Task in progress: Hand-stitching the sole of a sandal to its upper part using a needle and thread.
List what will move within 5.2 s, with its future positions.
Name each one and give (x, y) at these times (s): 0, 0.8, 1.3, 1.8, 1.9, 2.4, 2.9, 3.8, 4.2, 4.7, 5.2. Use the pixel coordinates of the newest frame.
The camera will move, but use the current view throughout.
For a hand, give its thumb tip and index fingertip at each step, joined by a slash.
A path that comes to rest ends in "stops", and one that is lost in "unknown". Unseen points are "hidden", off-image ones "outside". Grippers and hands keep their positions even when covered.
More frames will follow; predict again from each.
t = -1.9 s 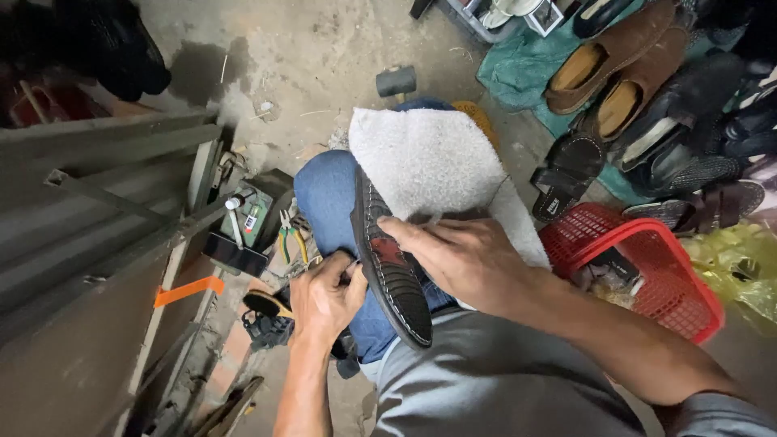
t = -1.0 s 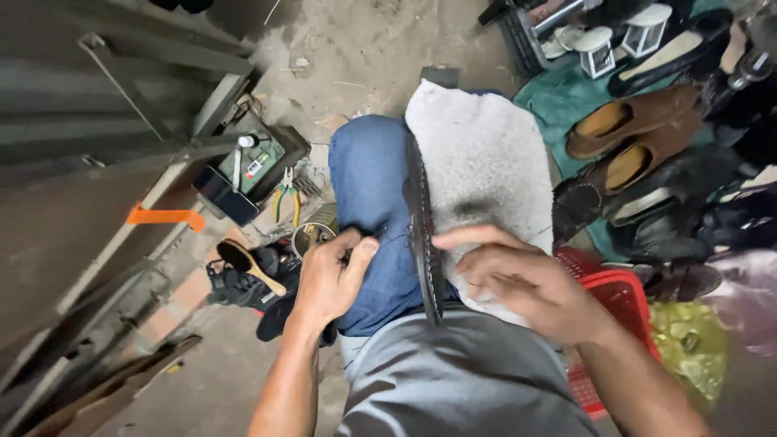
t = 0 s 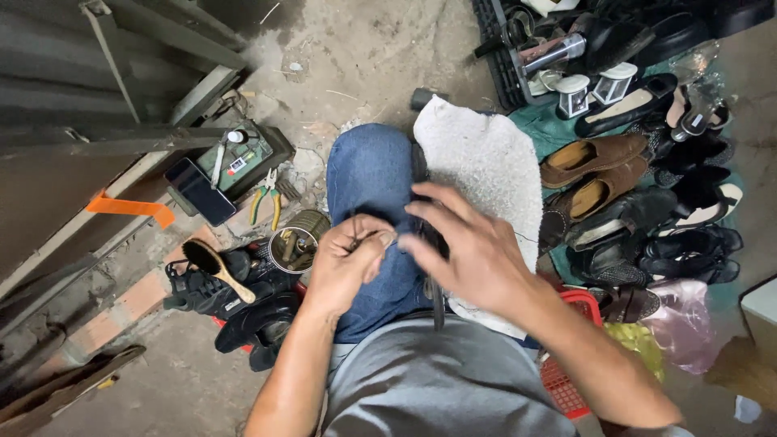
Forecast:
dark brown Nike sandal: (429, 235) (441, 238) (448, 233) (450, 230) (453, 229) (462, 221) stops
stitching awl needle: (369, 240) (401, 293) (387, 237) (410, 252) (410, 249) (328, 296) (186, 344) (447, 275) (454, 276) stops
thin black thread: (391, 237) (419, 270) (413, 222) (427, 232) (430, 230) (383, 260) (349, 268) (503, 206) (378, 257) (370, 266) (376, 249)
left hand: (386, 240)/(393, 231) (427, 278)/(421, 296) (409, 232)/(404, 219) (422, 242)/(431, 231) (422, 242)/(427, 234) (361, 305)/(334, 317) (205, 331)/(183, 363) (453, 265)/(464, 241) (446, 271)/(459, 232) (454, 267)/(467, 244) (456, 262)/(468, 240)
right hand: (407, 243)/(404, 211) (452, 279)/(448, 270) (470, 266)/(471, 273) (465, 267)/(470, 270) (471, 266)/(474, 266) (486, 251)/(490, 240) (500, 245)/(496, 226) (576, 199)/(579, 224) (631, 241)/(603, 282) (519, 302)/(513, 284) (506, 296)/(516, 222)

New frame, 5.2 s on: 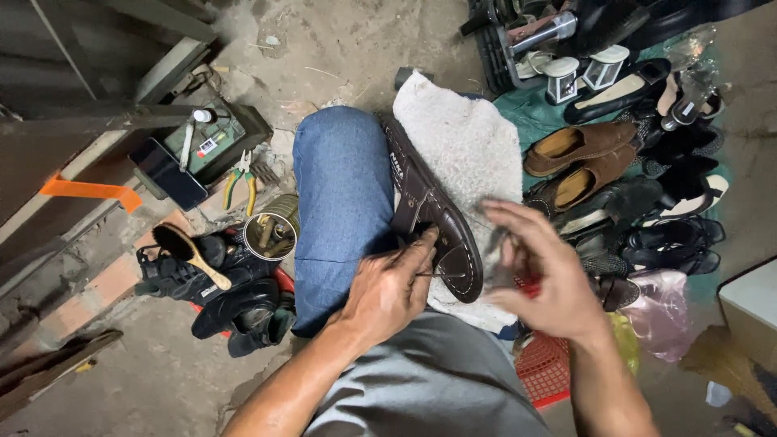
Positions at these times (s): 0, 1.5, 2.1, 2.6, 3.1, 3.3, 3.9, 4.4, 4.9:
dark brown Nike sandal: (432, 212) (456, 213) (457, 212) (456, 212) (446, 221) (441, 218) (429, 205) (415, 238) (416, 242)
stitching awl needle: (425, 274) (443, 233) (444, 228) (445, 227) (424, 229) (429, 223) (416, 214) (399, 230) (395, 238)
left hand: (426, 259)/(438, 235) (424, 279)/(448, 233) (429, 266)/(450, 219) (425, 260)/(452, 219) (408, 255)/(433, 222) (411, 250)/(439, 214) (396, 233)/(425, 211) (397, 238)/(392, 238) (402, 248)/(398, 243)
right hand: (476, 295)/(489, 216) (512, 242)/(487, 224) (508, 242)/(495, 245) (510, 243)/(492, 245) (471, 274)/(468, 231) (468, 275)/(464, 236) (440, 307)/(452, 231) (440, 234)/(458, 199) (443, 242)/(430, 233)

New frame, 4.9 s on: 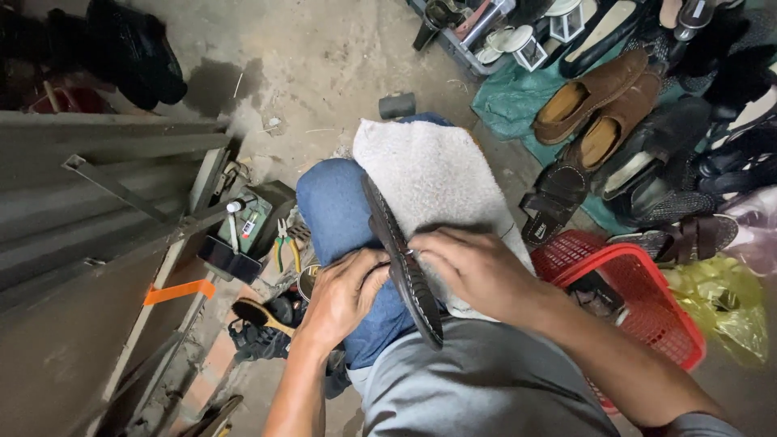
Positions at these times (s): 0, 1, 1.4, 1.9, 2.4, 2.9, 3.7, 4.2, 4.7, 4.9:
dark brown Nike sandal: (402, 261) (390, 250) (386, 261) (397, 269) (386, 276) (402, 254) (419, 249) (431, 250) (441, 248) (439, 242)
stitching awl needle: (385, 262) (345, 274) (350, 272) (326, 266) (330, 272) (379, 315) (400, 270) (386, 317) (284, 348) (261, 355)
left hand: (393, 270)/(391, 266) (345, 276)/(342, 300) (344, 278)/(351, 296) (333, 265)/(343, 267) (364, 263)/(362, 269) (403, 291)/(392, 313) (393, 275)/(390, 243) (421, 308)/(415, 321) (255, 342)/(252, 338) (271, 348)/(264, 338)
right hand: (422, 254)/(409, 250) (441, 267)/(430, 275) (365, 271)/(347, 236) (362, 250)/(365, 248) (356, 270)/(357, 256) (419, 290)/(428, 275) (442, 277)/(457, 276) (465, 275)/(477, 273) (481, 263)/(489, 259) (485, 267)/(488, 259)

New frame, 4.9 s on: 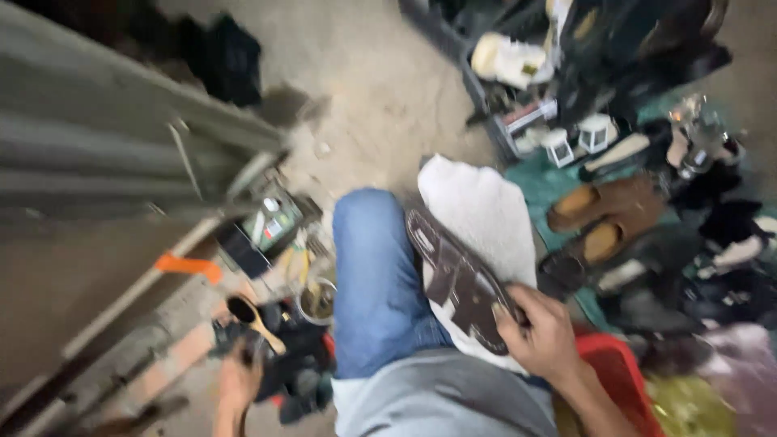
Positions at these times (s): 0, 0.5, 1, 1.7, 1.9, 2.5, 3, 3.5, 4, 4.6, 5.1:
dark brown Nike sandal: (463, 277) (461, 291) (461, 292) (451, 294) (453, 293) (460, 292) (479, 256) (477, 253) (476, 253) (476, 254) (441, 262)
stitching awl needle: (246, 354) (431, 326) (426, 326) (429, 352) (439, 357) (446, 350) (458, 314) (472, 272) (477, 269) (477, 269) (418, 279)
thin black thread: hidden (371, 262) (374, 266) (500, 291) (367, 255) (368, 265) (368, 265) (368, 265) (368, 265) (368, 265) hidden
left hand: (259, 349)/(253, 338) (431, 334)/(436, 317) (407, 331)/(422, 314) (436, 353)/(457, 320) (433, 359)/(457, 313) (445, 352)/(467, 311) (410, 311)/(408, 269) (453, 306)/(468, 277) (469, 297)/(485, 265) (466, 299)/(483, 266) (406, 301)/(429, 271)
right hand: (499, 308)/(503, 303) (492, 332)/(498, 325) (490, 337)/(501, 331) (589, 304)/(588, 319) (639, 316)/(618, 355) (496, 384)/(506, 371) (536, 292)/(535, 304) (515, 282)/(520, 281) (515, 281)/(518, 275) (516, 282)/(519, 277) (454, 310)/(462, 278)

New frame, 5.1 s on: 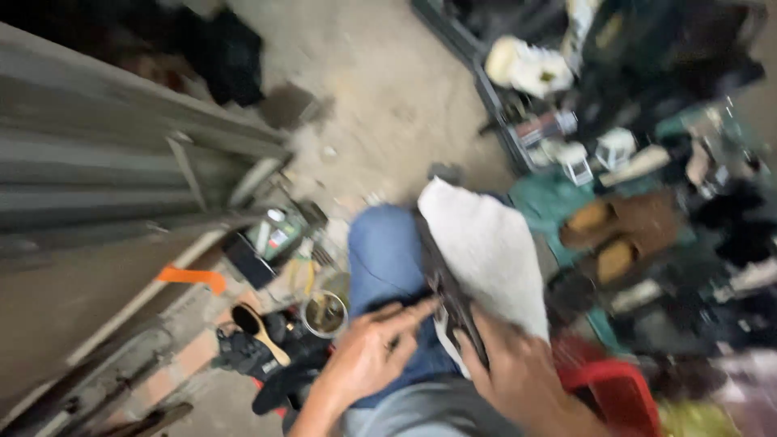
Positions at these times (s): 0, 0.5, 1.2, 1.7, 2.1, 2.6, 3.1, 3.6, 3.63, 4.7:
dark brown Nike sandal: (449, 289) (453, 276) (450, 275) (452, 275) (447, 273) (448, 269) (451, 272) (449, 271) (448, 274) (438, 297)
stitching awl needle: (425, 311) (437, 305) (433, 296) (435, 295) (427, 289) (425, 293) (423, 287) (423, 289) (421, 291) (421, 295)
left hand: (412, 334)/(437, 302) (430, 310)/(452, 291) (425, 311)/(455, 289) (429, 311)/(455, 290) (426, 294)/(449, 281) (427, 300)/(444, 282) (424, 295)/(439, 280) (430, 293)/(441, 280) (427, 296)/(437, 282) (428, 307)/(425, 298)
right hand: (462, 341)/(471, 307) (467, 322)/(481, 291) (467, 320)/(478, 288) (470, 319)/(481, 285) (462, 321)/(469, 285) (459, 325)/(471, 290) (463, 326)/(470, 289) (445, 326)/(467, 286) (443, 329)/(460, 292) (470, 293)/(455, 283)

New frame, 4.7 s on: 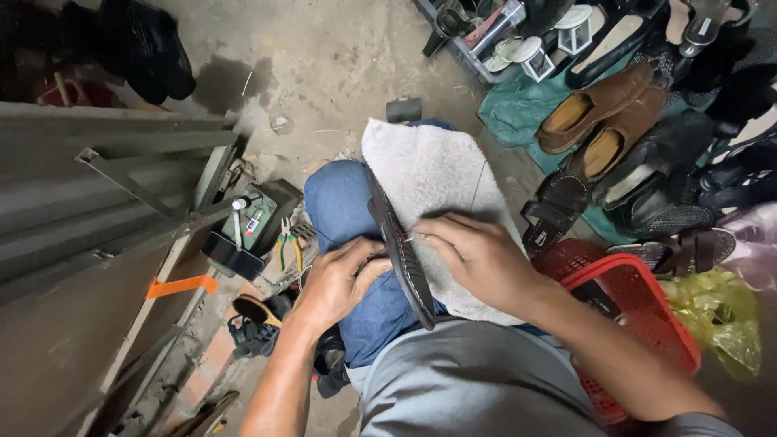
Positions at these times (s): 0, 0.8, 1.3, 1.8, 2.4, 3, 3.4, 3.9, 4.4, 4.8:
dark brown Nike sandal: (399, 249) (392, 253) (394, 259) (375, 276) (394, 254) (397, 255) (396, 244) (398, 243) (402, 239) (413, 234)
stitching awl needle: (382, 251) (360, 267) (325, 291) (341, 280) (361, 265) (342, 282) (324, 278) (388, 260) (367, 260) (395, 264)
thin black thread: (474, 200) (473, 198) (357, 258) (351, 255) (355, 252) (370, 261) (365, 265) (400, 243) (377, 239) (342, 249)
left hand: (392, 262)/(388, 253) (379, 266)/(354, 287) (346, 292)/(324, 313) (347, 276)/(342, 306) (359, 262)/(357, 293) (381, 271)/(355, 231) (336, 269)/(343, 266) (402, 251)/(407, 243) (396, 255)/(389, 262) (389, 264)/(400, 253)
right hand: (430, 237)/(412, 230) (411, 257)/(392, 227) (429, 267)/(413, 264) (414, 300)/(405, 300) (392, 253)/(392, 254) (398, 253)/(400, 252) (410, 247)/(406, 248) (409, 247)/(402, 247) (425, 260)/(414, 215) (444, 272)/(471, 276)

